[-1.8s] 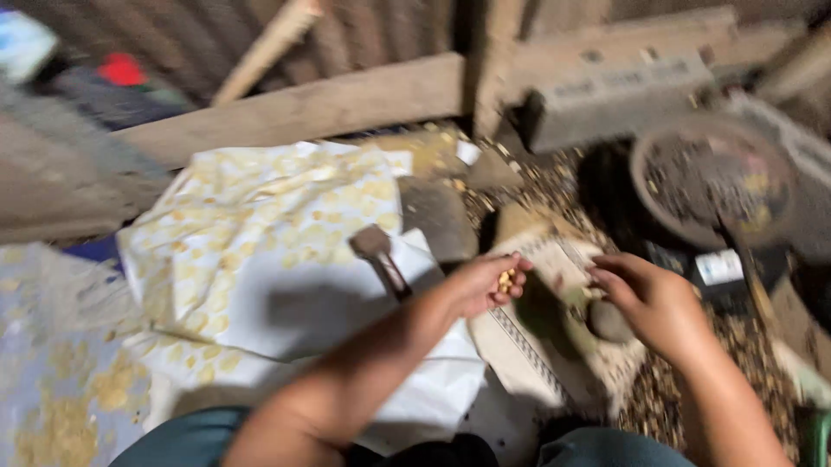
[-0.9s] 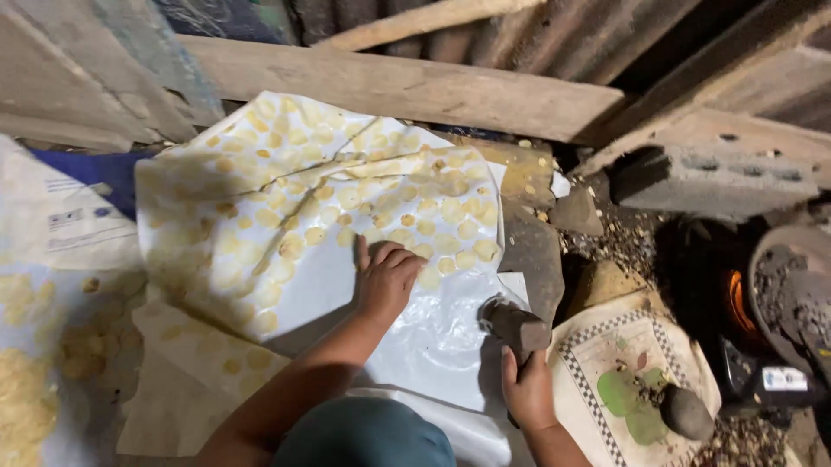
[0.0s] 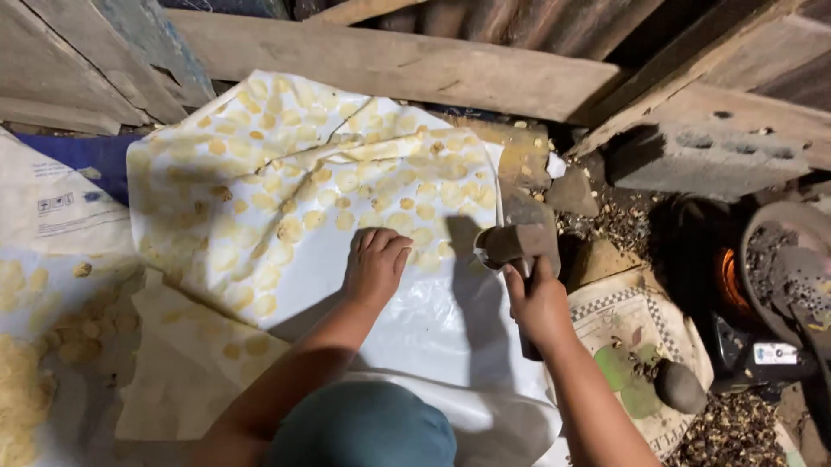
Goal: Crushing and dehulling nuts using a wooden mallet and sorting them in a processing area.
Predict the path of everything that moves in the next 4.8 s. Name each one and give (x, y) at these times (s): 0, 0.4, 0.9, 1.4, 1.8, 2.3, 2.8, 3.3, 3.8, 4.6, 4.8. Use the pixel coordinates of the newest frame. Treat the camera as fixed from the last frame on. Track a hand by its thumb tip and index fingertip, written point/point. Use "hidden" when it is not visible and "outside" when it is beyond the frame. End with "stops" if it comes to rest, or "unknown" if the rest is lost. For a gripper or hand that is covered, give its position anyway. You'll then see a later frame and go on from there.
wooden-handled mallet: (519, 257) (509, 254) (482, 269) (488, 264) (495, 260) (467, 290) (466, 286) (455, 284) (474, 261) (431, 275) (427, 269)
left hand: (410, 247)/(410, 235) (439, 263)/(440, 254) (409, 255)/(403, 232) (402, 252)/(401, 246) (437, 291)/(438, 281) (402, 258)/(402, 237) (396, 266)/(404, 256) (409, 271)/(412, 248) (382, 263)/(389, 254) (373, 267)/(375, 252) (370, 266)/(372, 255)
right hand: (504, 266)/(521, 269) (497, 272)/(513, 275) (474, 287)/(494, 281) (479, 286)/(499, 285) (487, 280)/(500, 284) (460, 309)/(483, 293) (460, 305)/(482, 290) (454, 301)/(465, 293) (455, 282)/(476, 266) (425, 298)/(446, 283) (427, 290)/(445, 276)

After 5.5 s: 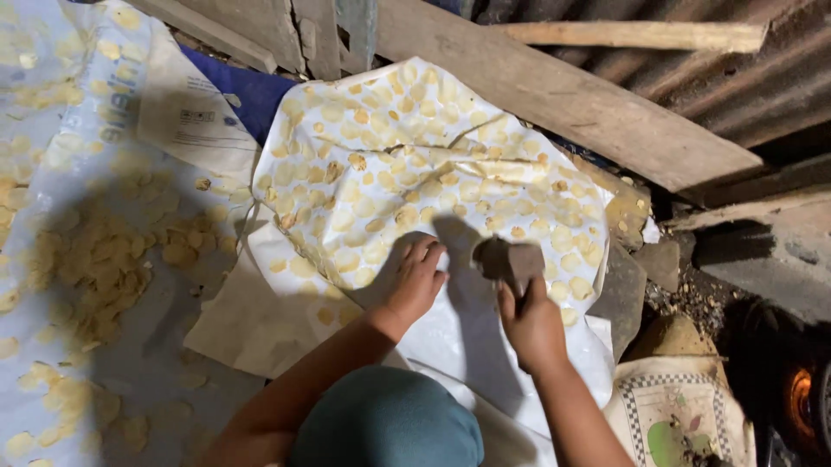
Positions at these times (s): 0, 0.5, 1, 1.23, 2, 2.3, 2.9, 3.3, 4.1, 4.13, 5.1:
wooden-handled mallet: (515, 271) (502, 296) (499, 296) (510, 268) (481, 211) (464, 251) (453, 220) (482, 239) (532, 288) stops
left hand: (442, 267)/(443, 252) (419, 270)/(421, 256) (415, 255)/(427, 245) (434, 244)/(438, 219) (406, 245)/(409, 220) (407, 243)/(411, 218) (407, 245)/(411, 225) (412, 239)/(415, 219) (402, 238)/(407, 204) (405, 241)/(412, 206) unknown
right hand: (499, 289)/(520, 289) (492, 313)/(513, 312) (487, 310)/(509, 300) (503, 284)/(515, 286) (469, 232)/(493, 234) (456, 260)/(478, 250) (448, 244)/(471, 241) (472, 255)/(485, 263) (731, 458)/(741, 451) outside outside

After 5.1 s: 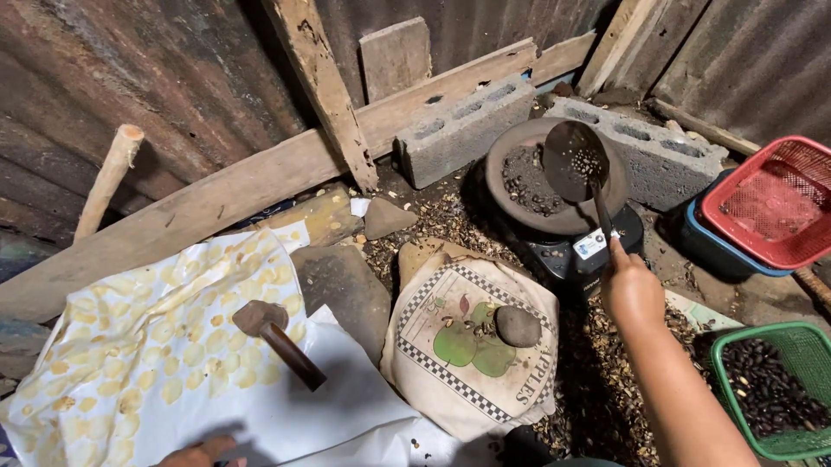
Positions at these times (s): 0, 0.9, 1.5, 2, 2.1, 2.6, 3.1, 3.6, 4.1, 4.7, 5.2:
perforated metal ladle: (587, 175) (592, 194) (558, 195) (552, 199) (575, 193) (552, 195) (564, 200) (590, 200) (586, 150) (561, 203) (574, 182)
handful of dark roasted nuts: hidden hidden (534, 174) (546, 181) (565, 174) (548, 185) (562, 190) (591, 176) (535, 188) (484, 260) (433, 353)
right hand: (611, 271)/(612, 241) (618, 257)/(615, 244) (608, 266)/(611, 257) (599, 264)/(602, 256) (609, 259)/(613, 252) (605, 259)/(610, 253) (608, 264)/(614, 258) (629, 269)/(635, 260) (635, 249)/(649, 228) (592, 259)/(600, 253) (600, 265)/(614, 250)

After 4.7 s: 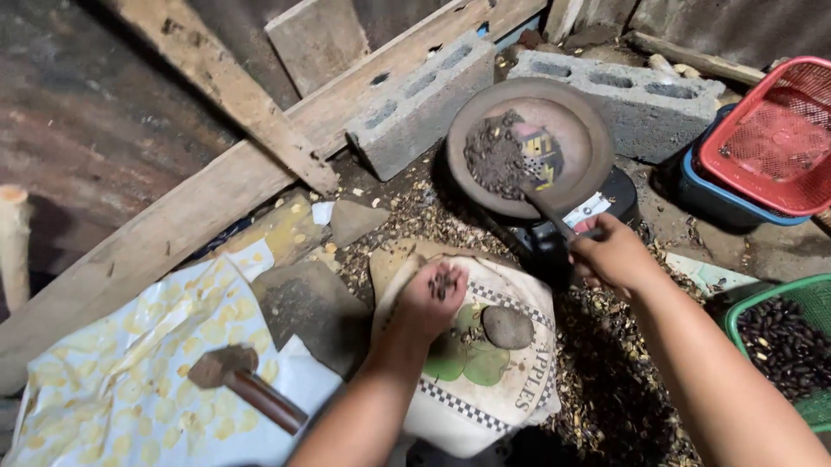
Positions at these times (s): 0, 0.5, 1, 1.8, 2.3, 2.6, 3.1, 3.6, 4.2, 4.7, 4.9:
round grey stone: (506, 327) (506, 327) (506, 327) (506, 346) (481, 333) (466, 338) (516, 348) (523, 360) (459, 347) (470, 353) (452, 350)
perforated metal ladle: (535, 182) (544, 160) (537, 186) stops
handful of dark roasted nuts: (443, 282) (399, 396) (364, 402) (407, 372) stops
left hand: (444, 265)/(447, 267) (407, 353)/(414, 351) (387, 346)/(389, 353) (439, 365)/(435, 355) (433, 359)/(431, 347) (437, 357)/(432, 347) (446, 366)/(439, 347) (446, 360)/(440, 345) (425, 355)/(430, 341) (435, 363)/(432, 353) (430, 369)/(425, 351)
right hand: (574, 245)/(583, 236) (583, 255)/(596, 236) (427, 373)/(415, 341) (496, 367)/(504, 332) (467, 352)/(477, 320) (461, 364)/(465, 330) (504, 362)/(519, 334) (507, 369)/(520, 346) (456, 372)/(455, 337) (458, 373)/(462, 339) (444, 375)/(447, 339)

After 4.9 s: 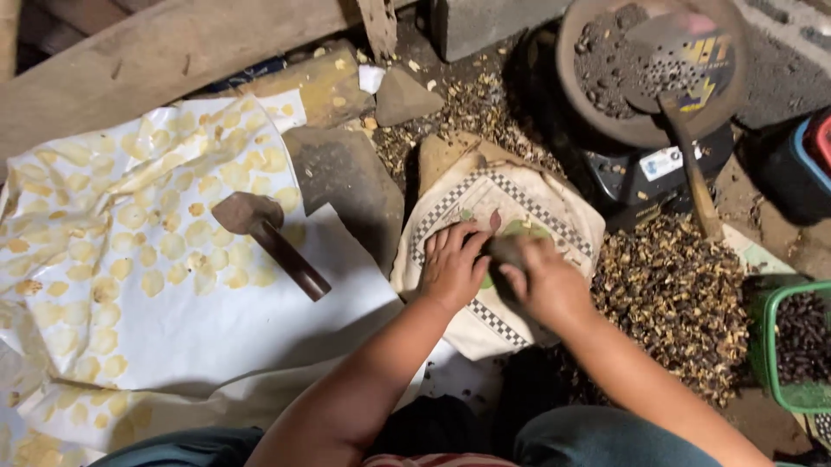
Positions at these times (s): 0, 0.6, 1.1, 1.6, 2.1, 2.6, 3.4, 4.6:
round grey stone: (506, 250) (515, 256) (515, 264) (487, 246) (491, 250) (485, 223) (474, 246) (516, 235)
left hand: (489, 259)/(489, 241) (497, 282)/(487, 267) (474, 259)/(470, 249) (467, 262)/(465, 241) (468, 254)/(473, 231) (446, 265)/(450, 248) (454, 261)/(440, 232) (453, 290)/(454, 258)
right hand: (507, 267)/(519, 233) (510, 270)/(529, 241) (508, 274)/(528, 250) (490, 266)/(493, 230) (493, 266)/(503, 231) (481, 240)/(492, 207) (482, 265)/(481, 232) (525, 284)/(517, 241)

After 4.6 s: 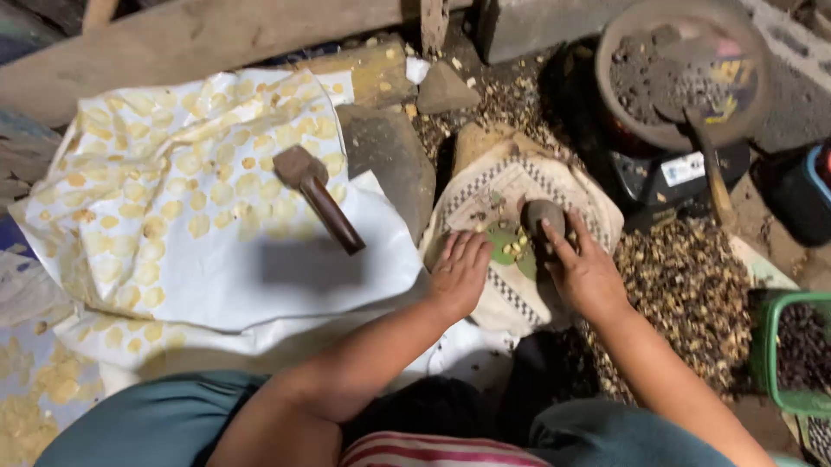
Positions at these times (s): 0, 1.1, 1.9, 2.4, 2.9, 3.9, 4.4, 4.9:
round grey stone: (544, 219) (548, 222) (563, 225) (524, 257) (502, 253) (561, 242) stops
left hand: (477, 268)/(482, 237) (480, 370)/(488, 365) (494, 254)/(507, 247) (492, 267)/(494, 248) (465, 252)/(474, 242) (509, 279)/(511, 275) (503, 272)/(508, 270) (504, 282)/(496, 271)
right hand: (548, 268)/(546, 225) (587, 301)/(598, 304) (564, 238)/(569, 210) (523, 262)/(532, 236) (507, 270)/(504, 243) (512, 264)/(515, 275) (520, 263)/(512, 274) (508, 284)/(503, 280)

